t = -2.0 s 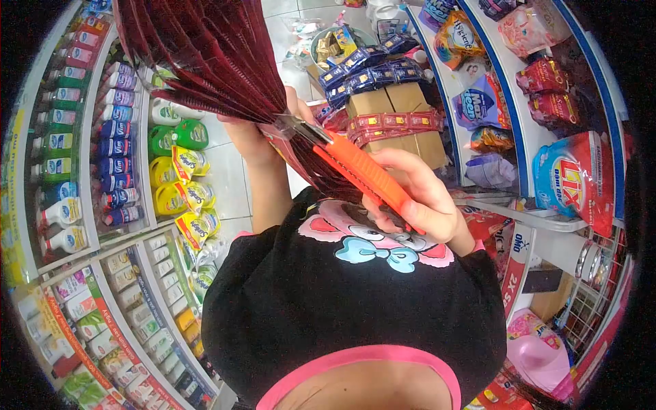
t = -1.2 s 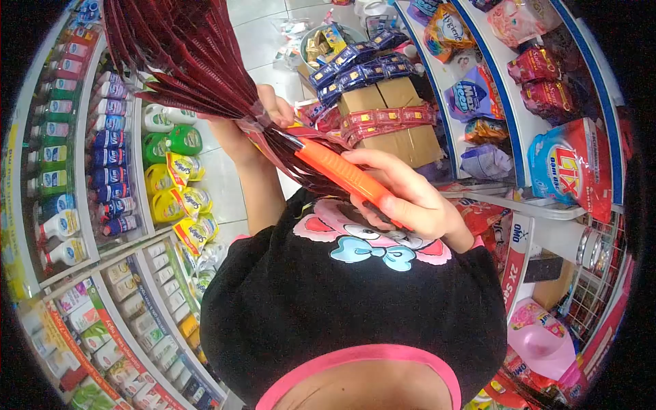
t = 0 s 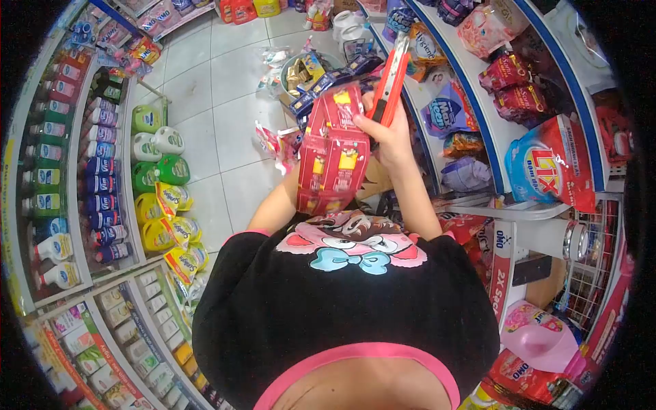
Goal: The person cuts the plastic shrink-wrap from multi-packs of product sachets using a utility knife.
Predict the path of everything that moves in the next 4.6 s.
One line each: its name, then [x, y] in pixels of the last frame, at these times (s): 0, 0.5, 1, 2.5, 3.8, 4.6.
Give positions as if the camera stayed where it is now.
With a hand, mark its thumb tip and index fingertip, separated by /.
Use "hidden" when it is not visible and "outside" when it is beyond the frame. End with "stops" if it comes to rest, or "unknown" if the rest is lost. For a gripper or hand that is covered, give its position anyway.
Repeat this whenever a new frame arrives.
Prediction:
thick bundle of dark red sachet strips: [333, 143] [322, 77] [240, 61] [242, 72] [263, 145] [258, 127]
orange utility knife: [391, 82] [397, 103] [341, 151] [328, 144] hidden [376, 166]
clear plastic wrap band: hidden [346, 123] [295, 92] [297, 102] [320, 149] [319, 152]
left hand: [299, 91]/[358, 83] [322, 77]/[345, 45] [265, 49]/[247, 44] [284, 61]/[252, 55] [241, 191]/[266, 75] [250, 161]/[261, 68]
right hand: [355, 121]/[375, 88] [369, 148]/[384, 103] [345, 180]/[345, 143] [345, 166]/[334, 148] [337, 159]/[323, 139] [327, 158]/[329, 150]

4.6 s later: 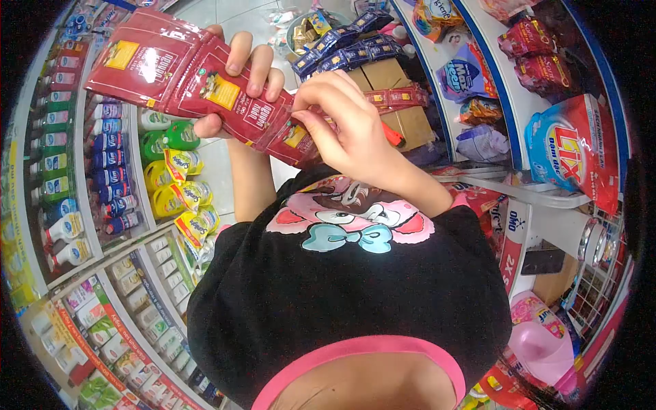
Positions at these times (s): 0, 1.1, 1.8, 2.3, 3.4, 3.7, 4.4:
thick bundle of dark red sachet strips: [213, 90] [226, 108] [244, 106] [251, 44] [273, 51] [275, 44] [295, 47]
clear plastic wrap band: hidden hidden hidden hidden [311, 81] [316, 76] [336, 83]
clear plastic wrap band: [294, 111] [426, 134] hidden hidden hidden hidden hidden
left hand: [207, 128]/[212, 27] [192, 147]/[176, 50] [235, 139]/[204, 54] [326, 62]/[275, 32] [258, 42]/[275, 29] [261, 40]/[272, 25] [284, 40]/[288, 28]
right hand: [305, 118]/[305, 109] [422, 131]/[426, 134] [431, 127]/[448, 123] [309, 113]/[317, 68] [321, 86]/[322, 69] [329, 73]/[330, 66] [350, 101]/[343, 94]

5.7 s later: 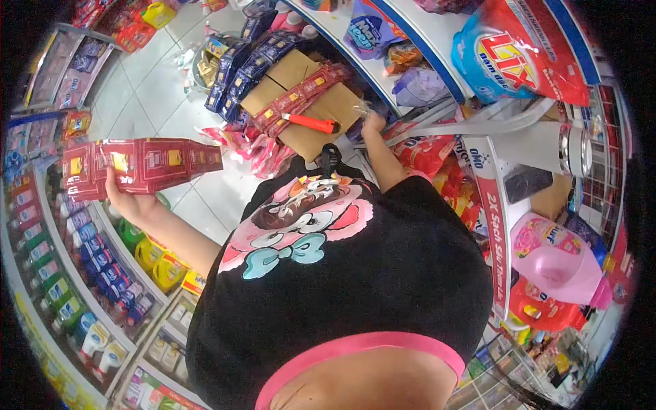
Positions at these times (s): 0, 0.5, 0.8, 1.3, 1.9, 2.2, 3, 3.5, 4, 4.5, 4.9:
thick bundle of dark red sachet strips: [138, 166] [156, 190] [113, 189] [101, 175] [95, 181] [109, 171] [198, 98] [230, 61] [255, 37] [274, 64] [274, 76]
left hand: [108, 171]/[108, 156] [116, 199]/[113, 185] [119, 187]/[94, 195] [136, 186]/[100, 192] [128, 198]/[91, 195] [148, 183]/[97, 182] [164, 59]/[181, 39] unknown
right hand: [366, 105]/[367, 107] [356, 105]/[375, 106] [281, 76]/[282, 63] [123, 209]/[88, 151] [102, 206]/[86, 170] [106, 171]/[83, 145] [192, 24]/[156, 3] unknown

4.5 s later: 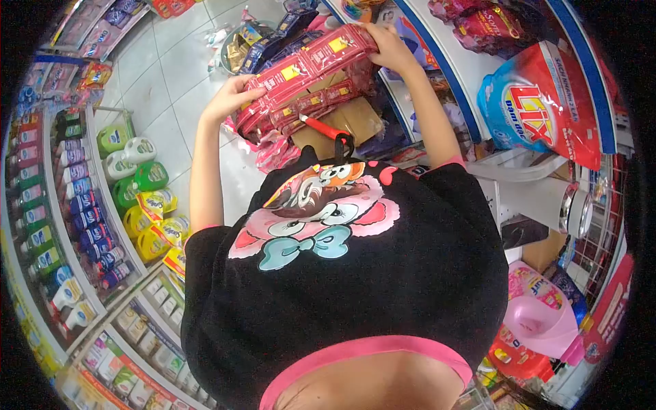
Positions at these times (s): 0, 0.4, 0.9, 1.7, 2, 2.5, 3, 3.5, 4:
thick bundle of dark red sachet strips: [308, 66] [304, 77] [308, 98] [309, 100] [288, 106] [283, 112] [281, 110] [270, 99] [250, 90]
stack of dark red sachet strips: [318, 100] [318, 100] [318, 100] [318, 100] [318, 100] [318, 100] [308, 128] [297, 116] [284, 105]
left hand: [265, 90]/[269, 85] [269, 98]/[272, 95] [285, 114]/[280, 110] [291, 121]/[269, 106] [286, 149]/[275, 146] [269, 196]/[270, 195] [288, 146]/[288, 143] [297, 127]/[301, 127] [304, 102]/[301, 96]
right hand: [367, 53]/[360, 27] [364, 61]/[354, 41] [355, 83]/[347, 66] [351, 91]/[342, 69] [340, 101]/[332, 71] [323, 112]/[306, 89] [318, 109]/[311, 92] [311, 94]/[305, 82] [287, 73]/[277, 59]

